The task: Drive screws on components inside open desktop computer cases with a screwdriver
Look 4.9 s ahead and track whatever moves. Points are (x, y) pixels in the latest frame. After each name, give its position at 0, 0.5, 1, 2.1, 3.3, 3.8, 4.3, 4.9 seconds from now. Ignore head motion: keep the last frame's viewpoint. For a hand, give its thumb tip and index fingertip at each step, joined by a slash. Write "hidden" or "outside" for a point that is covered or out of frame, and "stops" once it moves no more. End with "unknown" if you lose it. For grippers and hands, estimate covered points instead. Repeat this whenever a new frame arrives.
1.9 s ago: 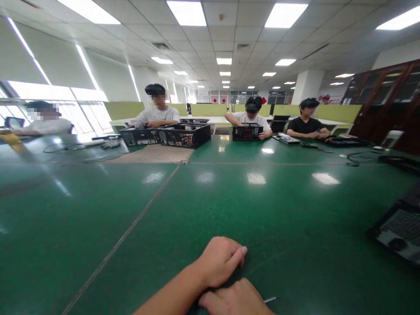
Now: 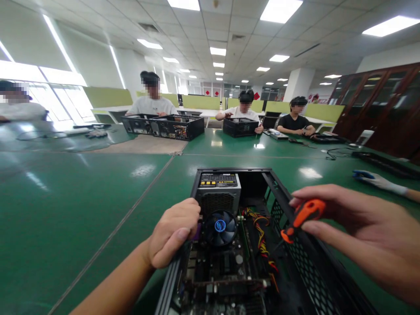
orange and black screwdriver: (301, 219) (240, 212) (239, 213) (206, 212) (315, 167) hidden hidden hidden
open black computer case with blue-logo fan: (243, 245) (233, 245) (233, 245) (233, 245) (233, 245) (243, 213) (117, 201) (24, 203)
open black computer case with red graphics card: hidden hidden hidden hidden hidden (382, 206) (382, 206) (214, 188)
left hand: (192, 235)/(188, 247) (192, 237)/(188, 249) (194, 236)/(188, 248) (192, 238)/(185, 250) (225, 257)/(218, 240) outside (194, 178)/(189, 175) (207, 208)/(198, 200)
right hand: (312, 227)/(295, 198) (244, 208)/(230, 200) (242, 210)/(229, 202) (210, 211)/(197, 208) (314, 150)/(312, 142) unknown

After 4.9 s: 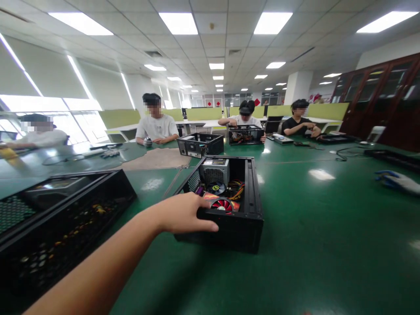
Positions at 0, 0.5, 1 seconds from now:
open black computer case with red graphics card: (223, 201) (233, 222) (256, 263)
left hand: (218, 224)/(208, 215) (243, 275)/(226, 262) outside

